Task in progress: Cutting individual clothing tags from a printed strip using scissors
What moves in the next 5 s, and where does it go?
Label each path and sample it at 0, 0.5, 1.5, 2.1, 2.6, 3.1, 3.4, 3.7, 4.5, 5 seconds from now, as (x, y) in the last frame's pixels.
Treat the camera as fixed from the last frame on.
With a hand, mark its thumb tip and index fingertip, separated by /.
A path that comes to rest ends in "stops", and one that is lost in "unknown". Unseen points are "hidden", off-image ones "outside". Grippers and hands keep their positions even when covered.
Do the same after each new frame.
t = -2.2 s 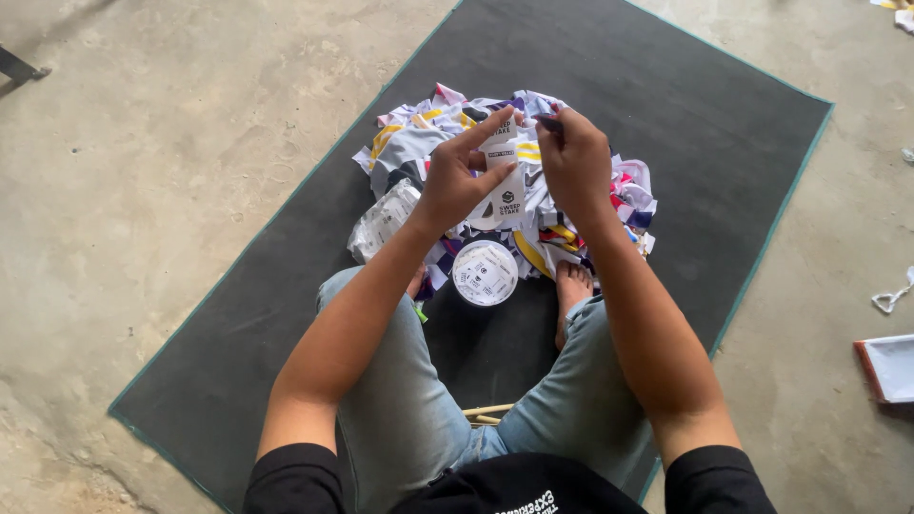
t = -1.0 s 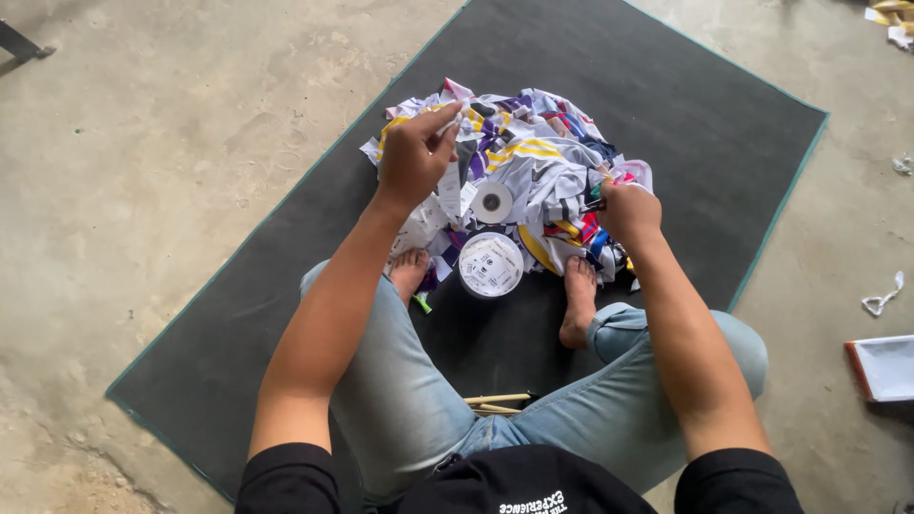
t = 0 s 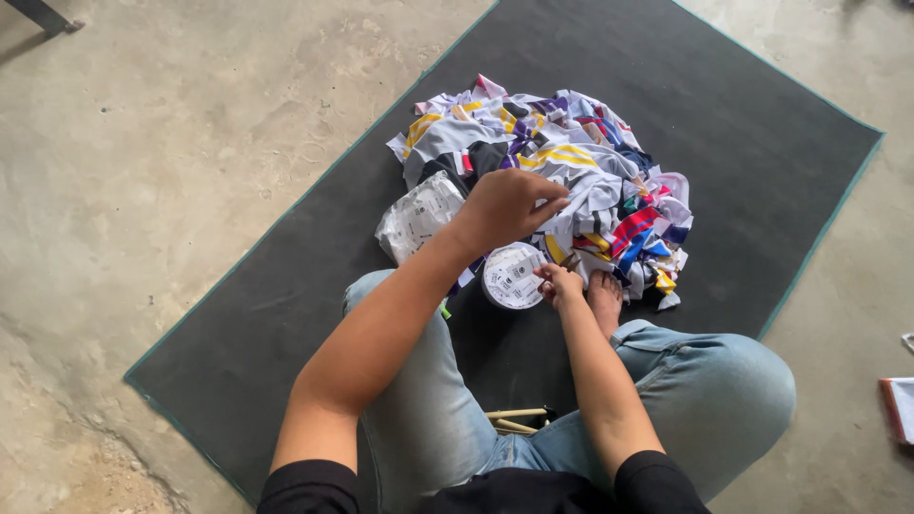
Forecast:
black thread snips: (568, 263) (562, 264) hidden hidden hidden hidden hidden (610, 146) (681, 138) (710, 134)
white printed tag strip: hidden hidden hidden hidden hidden hidden (536, 161) (568, 134) (592, 174) (593, 180)
single white clothing tag: (527, 270) (522, 274) (508, 273) (508, 273) (508, 274) (505, 271) hidden hidden hidden hidden
left hand: (563, 198)/(573, 191) (557, 199)/(563, 190) (557, 199)/(568, 185) (556, 200)/(568, 187) (555, 201)/(567, 188) (553, 198)/(566, 184) (551, 164)/(557, 149) (559, 126)/(569, 112) (568, 226)/(569, 156) (531, 254)/(538, 239)
right hand: (541, 263)/(549, 268) (537, 266)/(538, 272) (517, 294)/(503, 277) (518, 291)/(506, 279) (519, 292)/(507, 276) (525, 277)/(512, 256) (575, 196)/(574, 195) (591, 160)/(575, 157) (634, 144)/(625, 122) (658, 132)/(648, 117)

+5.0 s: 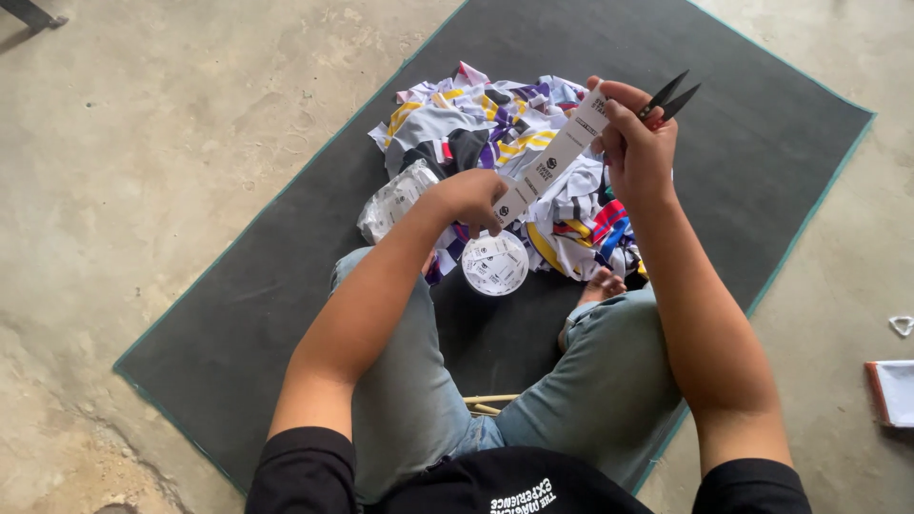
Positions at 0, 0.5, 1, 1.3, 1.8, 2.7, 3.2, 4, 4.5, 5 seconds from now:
black thread snips: (661, 106) (631, 114) (621, 103) (580, 117) (541, 140) (543, 124) (559, 129) (566, 133) (552, 137) (538, 147)
white printed tag strip: (551, 157) (555, 153) (553, 146) (534, 167) (477, 147) (497, 130) (469, 150) (495, 174) (497, 161) (504, 171)
left hand: (494, 234)/(503, 219) (534, 186)/(544, 149) (537, 188)/(527, 183) (530, 161)/(533, 150) (478, 135)/(462, 107) (506, 102)/(498, 82) (469, 123)/(474, 99) (497, 160)/(504, 125) (499, 164)/(502, 112) (507, 174)/(513, 116)
right hand: (610, 105)/(600, 90) (580, 124)/(570, 107) (573, 117)/(567, 91) (555, 135)/(556, 115) (531, 165)/(530, 148) (521, 138)/(532, 125) (541, 148)/(549, 135) (545, 144)/(550, 134) (558, 144)/(570, 138) (542, 154)/(557, 142)

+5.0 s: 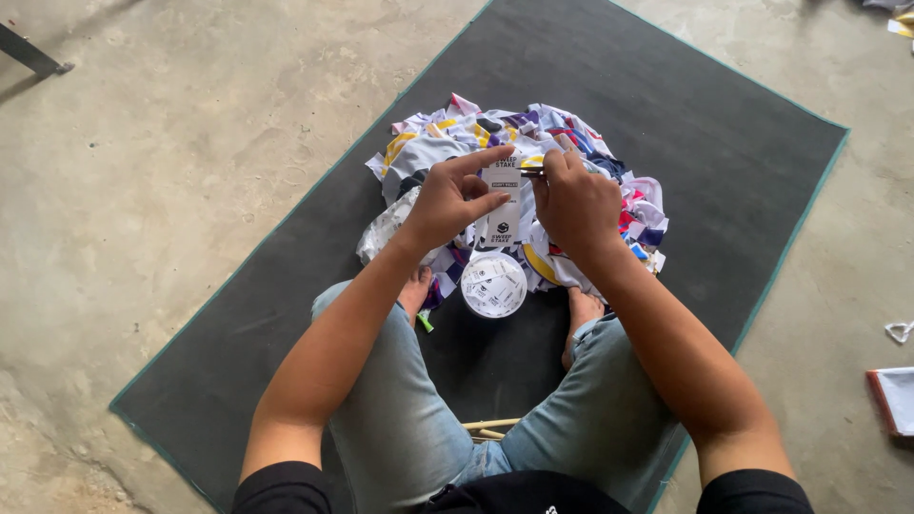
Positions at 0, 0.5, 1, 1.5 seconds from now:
right hand: (537, 179)/(551, 168) (534, 180)/(553, 169) (534, 178)/(549, 170) (538, 169)/(549, 187)

